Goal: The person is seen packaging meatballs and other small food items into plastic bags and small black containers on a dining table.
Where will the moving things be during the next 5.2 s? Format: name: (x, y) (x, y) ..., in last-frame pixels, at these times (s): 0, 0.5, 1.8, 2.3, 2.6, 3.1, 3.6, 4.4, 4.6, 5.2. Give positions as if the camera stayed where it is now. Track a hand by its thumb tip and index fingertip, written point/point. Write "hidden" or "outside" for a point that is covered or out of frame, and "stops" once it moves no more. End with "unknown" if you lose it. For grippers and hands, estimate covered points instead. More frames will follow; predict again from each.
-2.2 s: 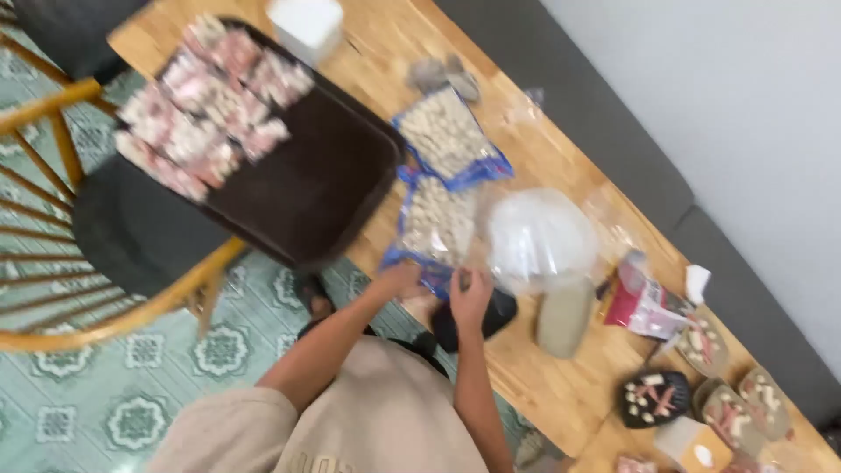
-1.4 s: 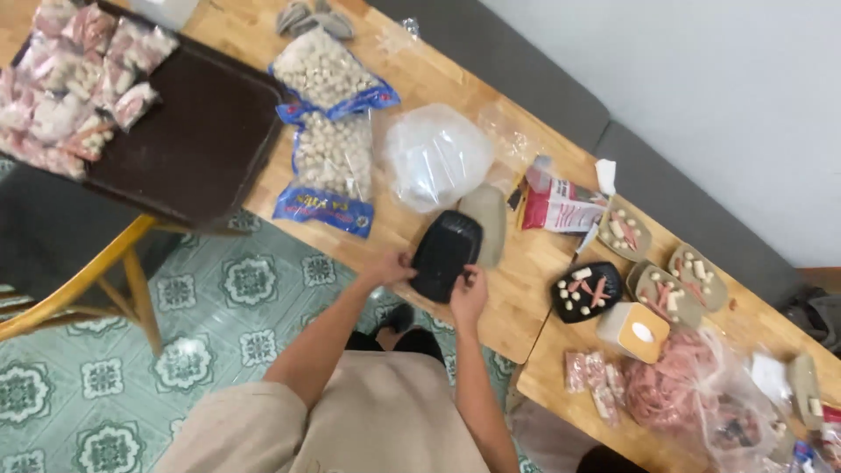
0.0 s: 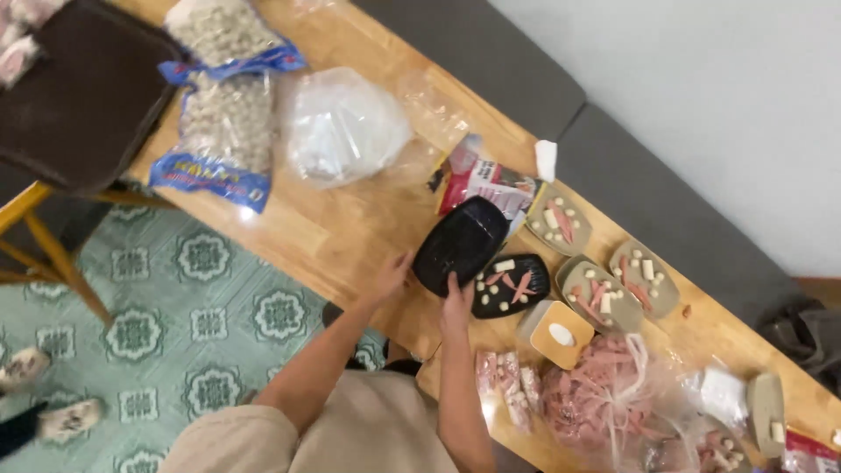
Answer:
empty black ribbed plate: (461, 246) (474, 266) (500, 273) (503, 285) stops
black plate with meatballs and sausage strips: (510, 285) (502, 293) (391, 235) (391, 235) (391, 235) (362, 226) (370, 248) stops
left hand: (412, 256)/(413, 255) (434, 280)/(435, 272) (459, 287)/(451, 289) (454, 282)/(453, 278) (425, 277)/(420, 269) (341, 251)/(337, 248) (339, 177)/(332, 181) (314, 169)/(314, 169) (321, 165)/(323, 148) (299, 128)/(295, 128)
right hand: (453, 272)/(463, 260) (462, 292)/(473, 281) (471, 284)/(453, 285) (462, 285)/(448, 280) (436, 272)/(425, 269) (390, 249)/(394, 249) (373, 202)/(372, 200) (312, 177)/(316, 176) (309, 180)/(318, 178) (367, 182)/(369, 182)

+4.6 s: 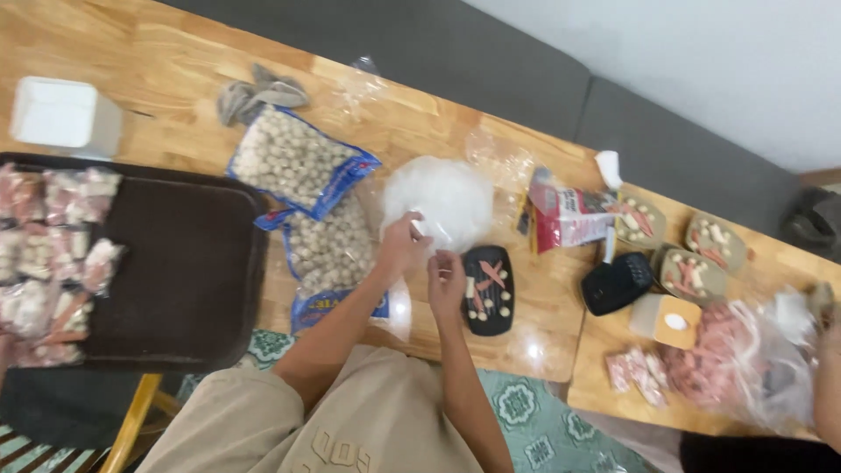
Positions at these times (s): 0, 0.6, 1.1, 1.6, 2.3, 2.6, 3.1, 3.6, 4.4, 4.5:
small clear plastic bag: (435, 239) (432, 229) (466, 258) (471, 264) (503, 275) (511, 267) (450, 236) (443, 237) (447, 269) (455, 256)
left hand: (430, 238)/(421, 220) (401, 214)/(395, 214) (422, 228)/(408, 200) (475, 255)/(473, 249) (473, 275)/(471, 270) (483, 257)/(478, 266) (447, 217)/(423, 231) (418, 206)/(410, 218) (423, 224)/(387, 180) (441, 252)/(416, 192)
right hand: (432, 259)/(437, 253) (475, 236)/(473, 234) (489, 241)/(478, 241) (484, 255)/(479, 248) (552, 246)/(528, 245) (547, 252)/(538, 255) (484, 233)/(466, 229) (508, 226)/(501, 228) (479, 250)/(473, 246) (487, 248)/(481, 245)

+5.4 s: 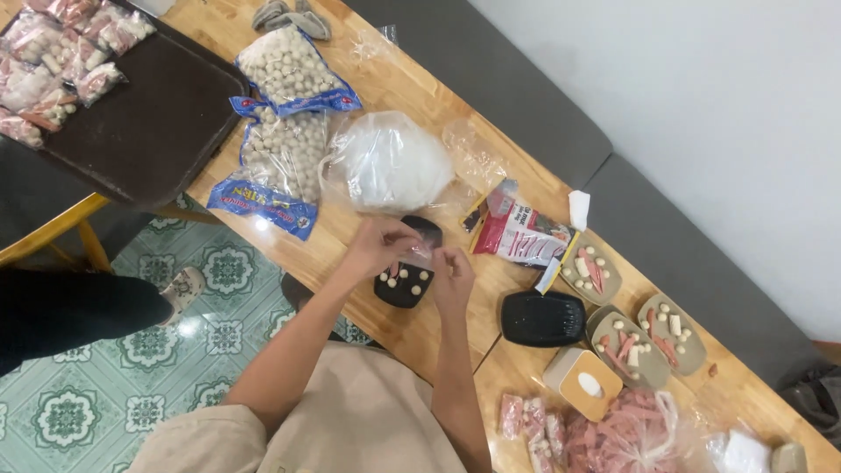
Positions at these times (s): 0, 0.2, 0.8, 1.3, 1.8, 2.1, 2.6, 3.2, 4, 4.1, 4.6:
small clear plastic bag: (418, 255) (426, 242) (368, 237) (373, 240) (384, 239) (368, 225) (345, 209) (327, 172) (334, 166) (332, 168) (318, 170)
left hand: (415, 242)/(418, 242) (416, 239)/(406, 242) (366, 221)/(349, 216) (339, 183)/(309, 145) (342, 164)/(325, 162) (351, 199)/(356, 199) (339, 171)/(333, 188) (309, 156)/(305, 144) (317, 147)/(312, 149) (319, 141)/(309, 144) (285, 140)/(294, 131)
right hand: (439, 252)/(436, 255) (440, 256)/(447, 246) (390, 237)/(394, 230) (405, 231)/(403, 228) (417, 230)/(417, 225) (404, 219)/(405, 216) (378, 207)/(380, 204) (352, 177)/(353, 174) (362, 186)/(362, 183) (362, 186)/(363, 183) (348, 175)/(348, 171)

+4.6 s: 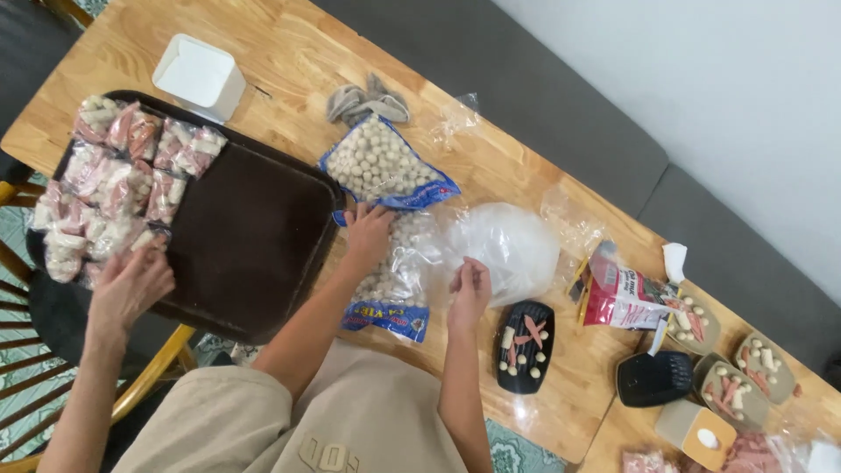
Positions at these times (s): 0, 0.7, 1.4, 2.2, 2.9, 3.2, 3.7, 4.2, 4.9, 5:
small clear plastic bag: (434, 261) (447, 259) (432, 266) (425, 264) (425, 266) (424, 268) stops
left hand: (388, 228)/(395, 216) (394, 246)/(392, 242) (391, 248)/(404, 226) (414, 270)/(419, 237) (403, 274)/(408, 248) (400, 273)/(408, 244) (395, 222)/(391, 211) (399, 225)/(396, 218) stops
right hand: (467, 265)/(464, 259) (481, 266)/(480, 261) (466, 272)/(464, 268) (442, 273)/(440, 270) stops

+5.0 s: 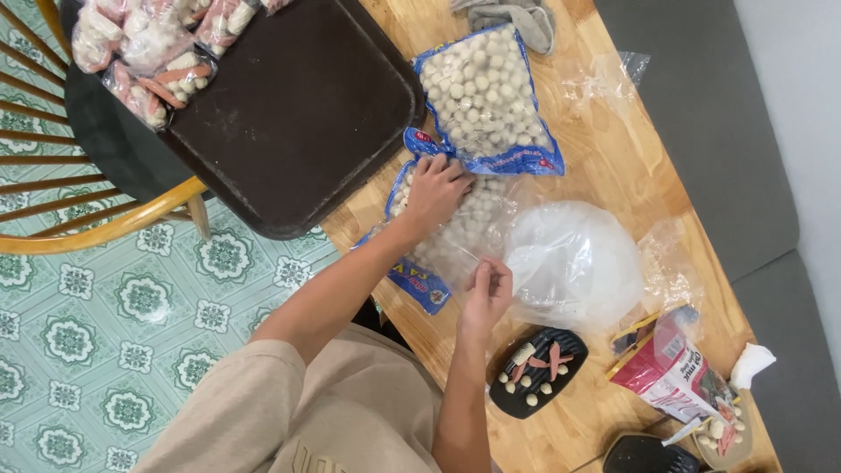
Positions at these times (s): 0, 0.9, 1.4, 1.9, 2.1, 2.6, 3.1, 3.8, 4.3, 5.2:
small clear plastic bag: (464, 250) (477, 243) (468, 258) (408, 273) (390, 282) (410, 275) (449, 260) (467, 237) (432, 104) outside
left hand: (469, 191)/(472, 178) (458, 226)/(474, 222) (462, 247)/(448, 245) (410, 234)/(390, 238) (396, 216)/(379, 240) (397, 243)/(388, 254) (403, 246)/(411, 242) (414, 203)/(411, 185) (391, 69)/(390, 61) outside
right hand: (484, 265)/(484, 261) (505, 256)/(503, 252) (491, 261)/(492, 247) (438, 270)/(431, 261) (426, 272)/(421, 267) (451, 298)/(449, 287) (506, 275)/(501, 266) (532, 243)/(529, 236) (470, 110)/(465, 107) outside

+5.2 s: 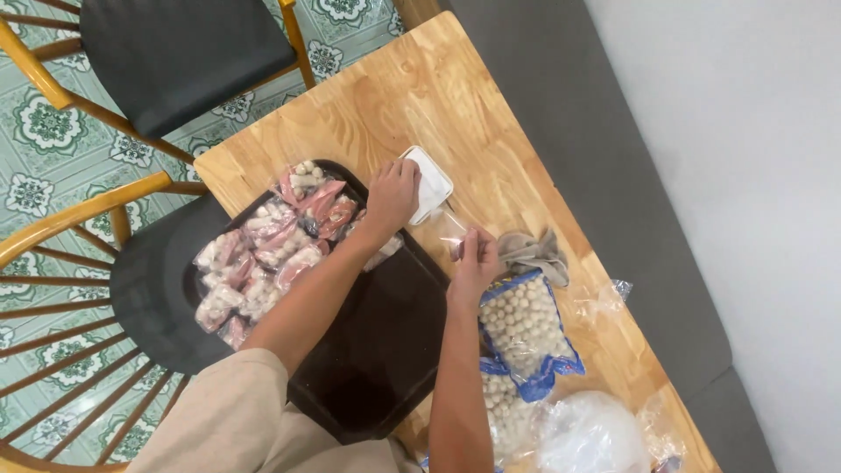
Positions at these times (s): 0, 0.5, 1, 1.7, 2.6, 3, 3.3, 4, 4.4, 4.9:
small clear plastic bag: (449, 233) (462, 256) (502, 353) outside outside outside outside outside outside outside
white paper napkin: (427, 181) (435, 214) (456, 317) (493, 435) (505, 459) (519, 459) (522, 456) (520, 459) (526, 435) hidden
left hand: (418, 176)/(413, 172) (426, 199)/(438, 197) (453, 300)/(465, 292) (494, 444)/(495, 426) (509, 460)/(511, 458) (529, 457)/(528, 453) (523, 445)/(525, 449) (526, 453)/(529, 451) (543, 452)/(528, 411) outside
right hand: (473, 233)/(468, 230) (489, 259)/(486, 252) (532, 366)/(530, 359) outside outside outside outside outside outside outside

